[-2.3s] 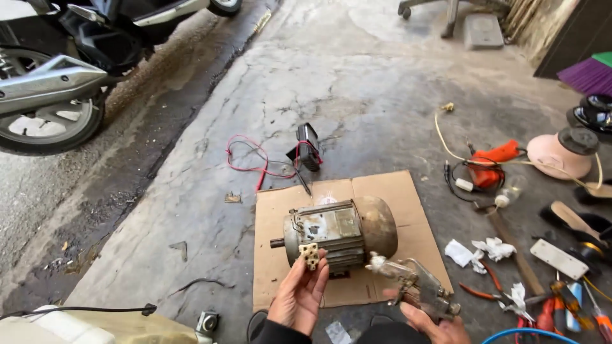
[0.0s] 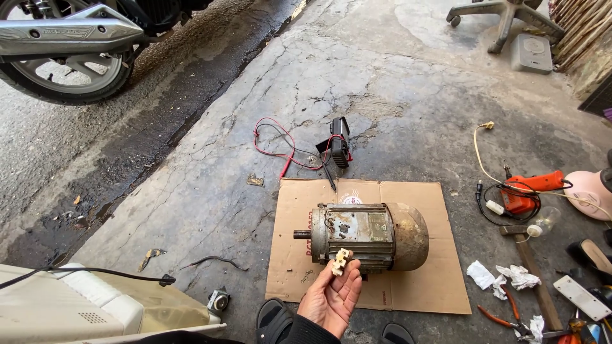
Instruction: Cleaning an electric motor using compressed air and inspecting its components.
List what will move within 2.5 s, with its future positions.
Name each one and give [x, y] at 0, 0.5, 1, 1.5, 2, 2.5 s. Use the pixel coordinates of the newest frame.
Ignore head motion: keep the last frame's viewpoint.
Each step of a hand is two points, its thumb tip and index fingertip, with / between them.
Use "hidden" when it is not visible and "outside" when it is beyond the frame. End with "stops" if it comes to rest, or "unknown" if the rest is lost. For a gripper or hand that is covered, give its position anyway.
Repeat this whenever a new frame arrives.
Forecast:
cream terminal block: [341, 261] [361, 270] [368, 289] [359, 302] [363, 296] [357, 294]
left hand: [329, 265]/[348, 258] [345, 265]/[356, 254] [370, 301]/[357, 268] [361, 317]/[353, 276] [363, 308]/[355, 280] [348, 300]/[348, 280]

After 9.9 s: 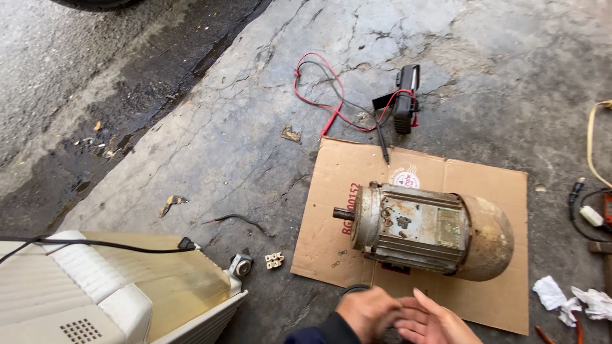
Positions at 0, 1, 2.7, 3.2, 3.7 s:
small metal terminal links: [337, 263] [335, 257] hidden hidden outside
left hand: [402, 311]/[399, 311] [333, 267]/[329, 265] unknown

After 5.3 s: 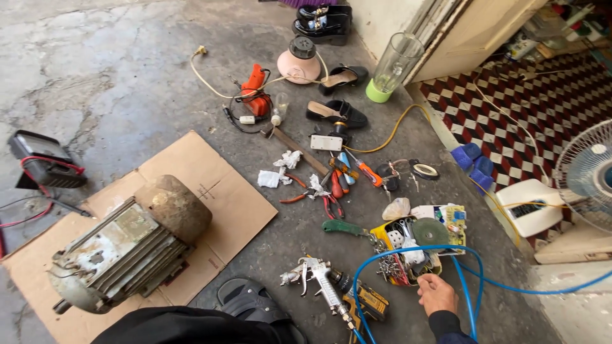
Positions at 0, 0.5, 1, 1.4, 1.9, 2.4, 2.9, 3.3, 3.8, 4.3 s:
grey rusty electric motor: [131, 247] [131, 247] [131, 247] [131, 247] [131, 247] [131, 247] [131, 247] [131, 247] [131, 247] [150, 232]

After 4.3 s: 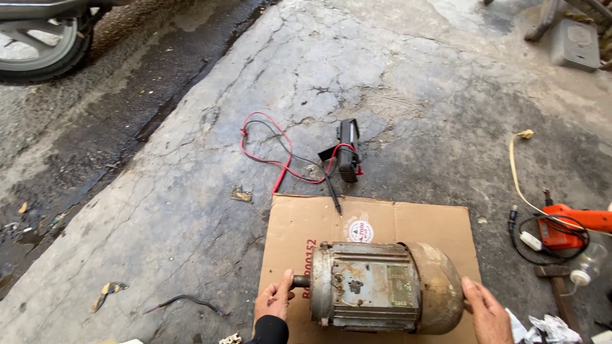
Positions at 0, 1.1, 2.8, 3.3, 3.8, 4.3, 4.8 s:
grey rusty electric motor: [382, 288] [378, 285] [373, 293] [376, 283] [380, 273] [377, 261] [384, 255]
right hand: [467, 282]/[463, 280] [439, 246]/[424, 246] unknown

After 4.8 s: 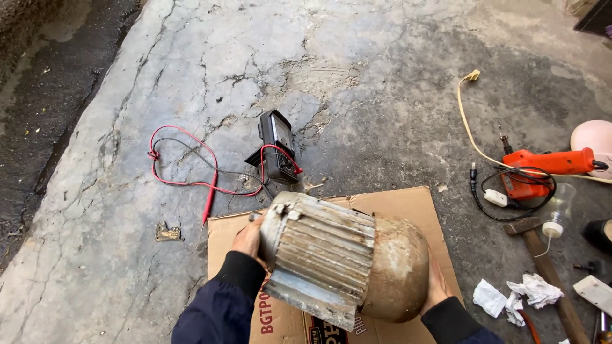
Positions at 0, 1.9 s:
grey rusty electric motor: [339, 260] outside
left hand: [270, 213]/[270, 220] outside/[366, 342]
right hand: [408, 291]/[409, 285] outside

